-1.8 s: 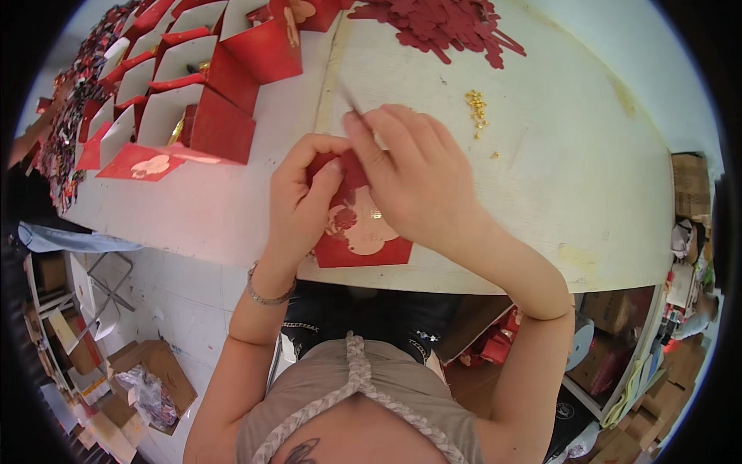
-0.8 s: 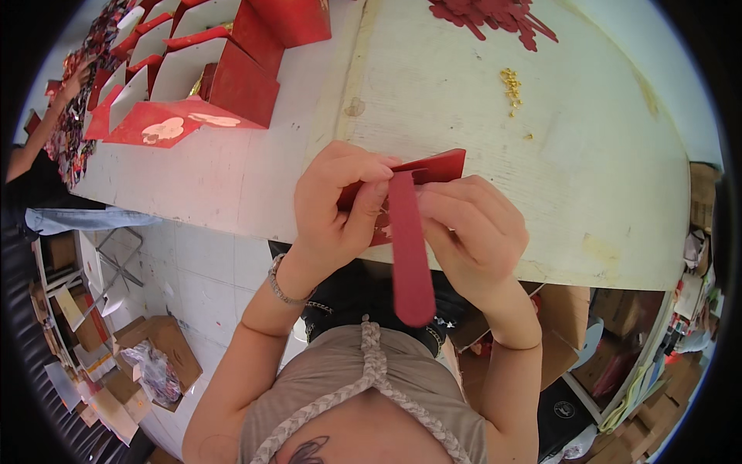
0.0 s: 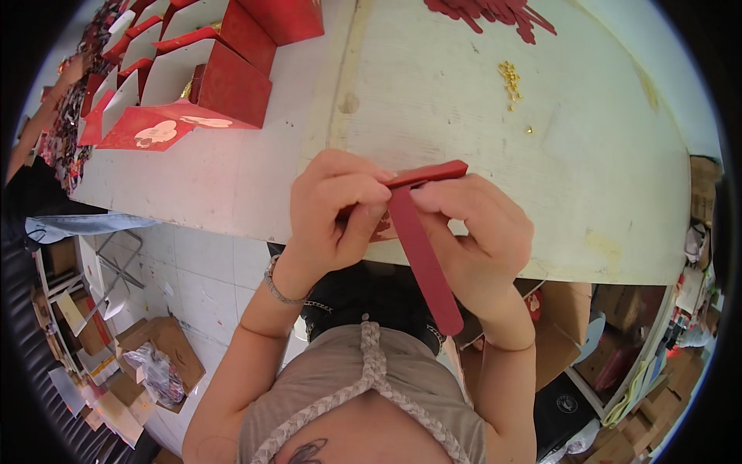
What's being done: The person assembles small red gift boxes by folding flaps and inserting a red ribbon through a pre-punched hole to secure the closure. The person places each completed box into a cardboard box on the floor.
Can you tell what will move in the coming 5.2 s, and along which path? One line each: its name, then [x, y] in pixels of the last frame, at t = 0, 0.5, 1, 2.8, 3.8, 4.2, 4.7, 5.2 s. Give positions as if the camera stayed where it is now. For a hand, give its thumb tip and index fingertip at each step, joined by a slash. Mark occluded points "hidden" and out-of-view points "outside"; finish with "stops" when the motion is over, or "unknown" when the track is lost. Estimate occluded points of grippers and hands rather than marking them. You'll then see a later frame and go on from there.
red gift box: [400, 195] [386, 192] [383, 199] [397, 187] [386, 190] [383, 200] [369, 217] [378, 218]
dark red ribbon strip: [424, 258] [425, 279] [371, 198] [387, 256] [388, 250] [403, 193] [401, 226] [414, 236]
left hand: [384, 191]/[381, 187] [385, 218]/[407, 227] [354, 168]/[375, 153] [378, 243]/[375, 225] [371, 223]/[388, 216] [381, 217]/[364, 193] [384, 211]/[358, 163] [389, 212]/[370, 197]
right hand: [410, 213]/[420, 197] [400, 220]/[418, 200] [391, 232]/[415, 211] [398, 244]/[414, 211] [395, 241]/[409, 209] [397, 224]/[417, 211] [402, 210]/[397, 205] [412, 220]/[411, 212]

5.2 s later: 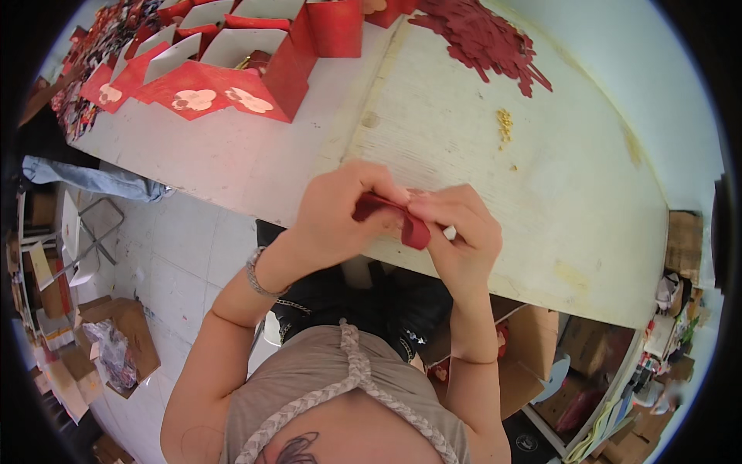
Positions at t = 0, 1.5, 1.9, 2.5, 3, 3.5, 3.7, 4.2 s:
red gift box: [262, 78] [402, 174] [409, 196] [409, 190] [404, 205] [402, 210] [392, 212] [365, 140]
left hand: [397, 210]/[386, 191] [374, 215]/[362, 146] [398, 162]/[385, 166] [409, 142]/[396, 120] [399, 142]/[407, 139] [404, 153]/[400, 138] [405, 157]/[406, 136] [363, 122]/[359, 109]
right hand: [414, 219]/[418, 208] [410, 217]/[444, 193] [448, 181]/[454, 190] [441, 157]/[450, 150] [450, 162]/[451, 152] [452, 167]/[447, 158] [447, 180]/[446, 171] [442, 77]/[428, 70]

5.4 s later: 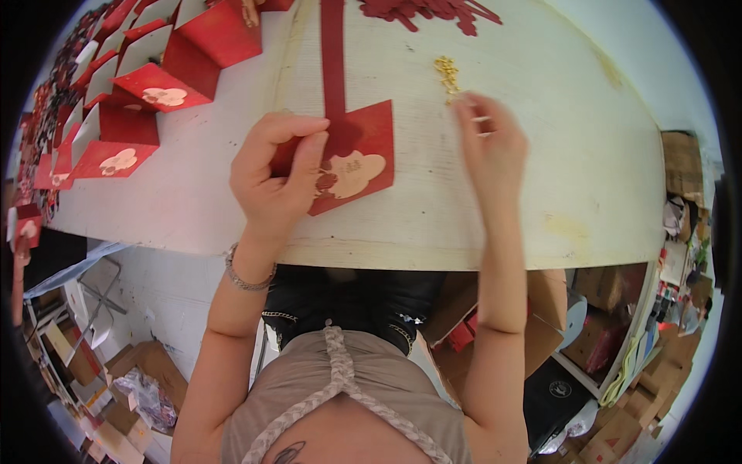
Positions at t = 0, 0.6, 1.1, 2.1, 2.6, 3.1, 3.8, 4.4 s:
red gift box: [345, 159] [342, 146] [327, 152] [299, 158] [330, 142] [326, 140] [330, 150] [330, 166]
dark red ribbon strip: [334, 67] [344, 203] [345, 223] [333, 136] [300, 157] [289, 160] [302, 193] [302, 180]
left hand: [314, 137]/[314, 124] [310, 142]/[312, 126] [311, 153]/[317, 139] [291, 98]/[342, 87] [297, 139]/[289, 125] [283, 142]/[276, 130] [292, 202]/[311, 165] [293, 183]/[302, 169]
right hand: [449, 111]/[447, 115] [344, 174]/[358, 162] [337, 173]/[350, 158] [325, 184]/[359, 155] [328, 193]/[364, 169] [334, 192]/[365, 167] [327, 203]/[347, 178] [328, 197]/[333, 165]

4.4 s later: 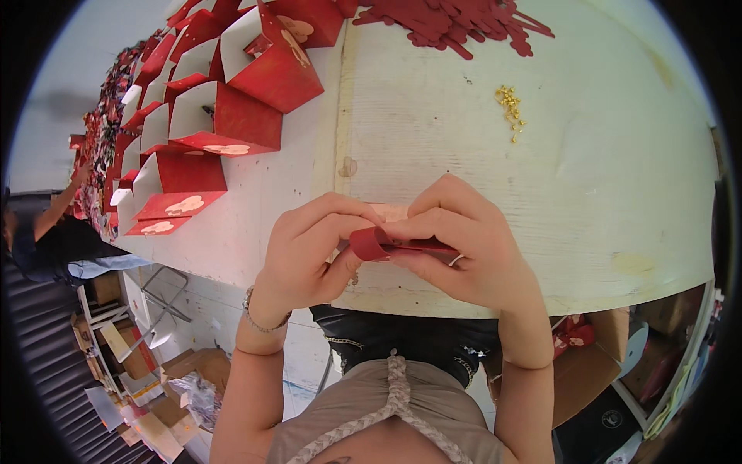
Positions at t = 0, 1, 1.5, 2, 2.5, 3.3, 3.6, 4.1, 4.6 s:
red gift box: [397, 230] [396, 272] [415, 284] hidden hidden hidden hidden hidden hidden
red gift box: [226, 119] [226, 119] [226, 119] [318, 185] [398, 207] [410, 237] [400, 232] [398, 245] [408, 178]
dark red ribbon strip: [370, 244] [396, 253] [460, 269] hidden hidden hidden hidden hidden hidden
left hand: [361, 243]/[369, 232] [377, 255]/[379, 247] [362, 242]/[360, 229] [279, 231]/[258, 254] [265, 248]/[285, 151] [366, 217]/[354, 208] [366, 199]/[359, 174] [354, 209]/[365, 216] [368, 185]/[356, 145]
right hand: [395, 261]/[399, 234] [404, 264]/[399, 251] [456, 282]/[456, 272] [442, 304]/[451, 170] [381, 281]/[446, 138] [416, 218]/[444, 225] [418, 201]/[430, 188] [424, 211]/[418, 214] [424, 202]/[425, 180]

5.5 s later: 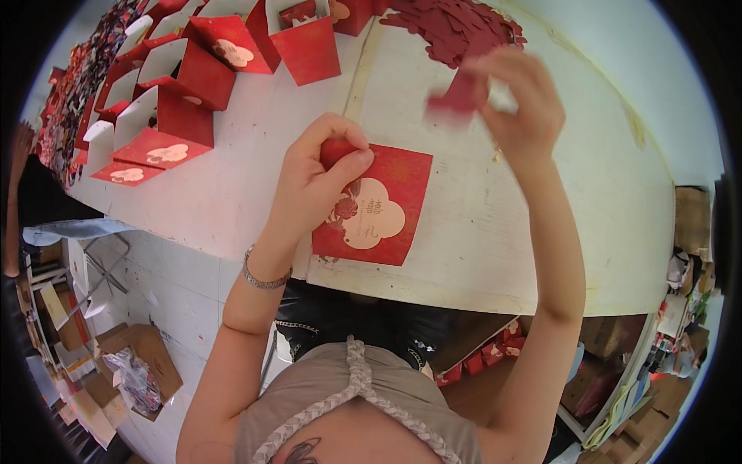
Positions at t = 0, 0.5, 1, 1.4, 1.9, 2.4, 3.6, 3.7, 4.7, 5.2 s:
red gift box: [371, 206] [399, 222] [415, 227] [415, 224] [410, 236] [388, 235] [410, 225] [409, 226] [398, 226] [420, 254]
dark red ribbon strip: [461, 90] [398, 120] [359, 151] [388, 250] [412, 293] [400, 210] [380, 259] [380, 259] [379, 246] [402, 249]
left hand: [364, 152]/[358, 144] [391, 182]/[379, 165] [394, 194]/[389, 182] [400, 213]/[401, 199] [406, 240]/[402, 230] [382, 170]/[421, 158] [375, 262]/[397, 235] [376, 263]/[399, 238] [370, 253]/[379, 235] [380, 247]/[390, 236]
right hand: [472, 76]/[470, 65] [509, 124]/[510, 112] [492, 173]/[494, 168] [414, 240]/[426, 225] [408, 244]/[427, 225] [391, 260]/[416, 242] [396, 274]/[418, 256] [396, 274]/[417, 257] [390, 263]/[416, 257] [418, 259]/[438, 256]

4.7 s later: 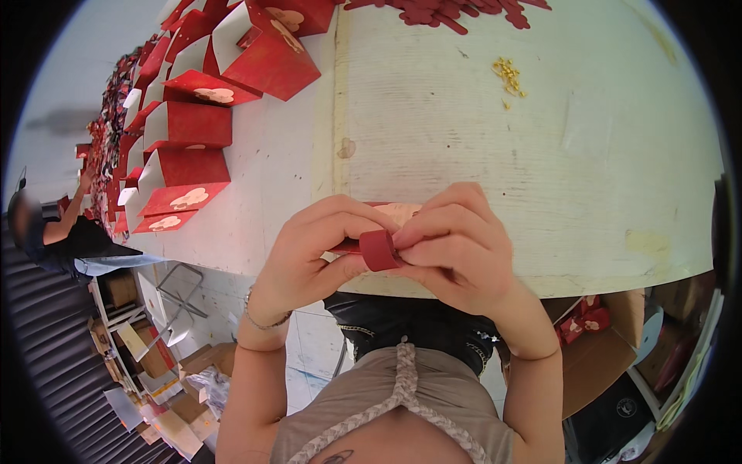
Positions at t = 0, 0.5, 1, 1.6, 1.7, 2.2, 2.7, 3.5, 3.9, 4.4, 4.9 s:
red gift box: [388, 226] [418, 249] [469, 298] hidden hidden hidden hidden hidden hidden hidden hidden
red gift box: [267, 52] [267, 52] [267, 52] [365, 170] [364, 176] [414, 191] [415, 201] [399, 217] [349, 143] [379, 180] [394, 198]
dark red ribbon strip: [379, 249] [402, 249] [532, 266] hidden hidden hidden hidden hidden hidden hidden hidden
left hand: [375, 258]/[379, 237] [385, 249]/[384, 238] [380, 175]/[356, 134] [332, 293]/[245, 246] [294, 268]/[253, 193] [361, 178]/[353, 182] [359, 164]/[366, 142] [345, 185]/[351, 164] [315, 151]/[306, 133] [316, 144]/[320, 141] [351, 158]/[340, 155]
right hand: [395, 266]/[418, 257] [424, 257]/[438, 254] [514, 284]/[540, 300] [409, 230]/[435, 190] [403, 229]/[426, 196] [433, 192]/[438, 165] [417, 164]/[423, 128] [420, 194]/[413, 177] [364, 174]/[343, 153] outside [484, 101]/[483, 90]

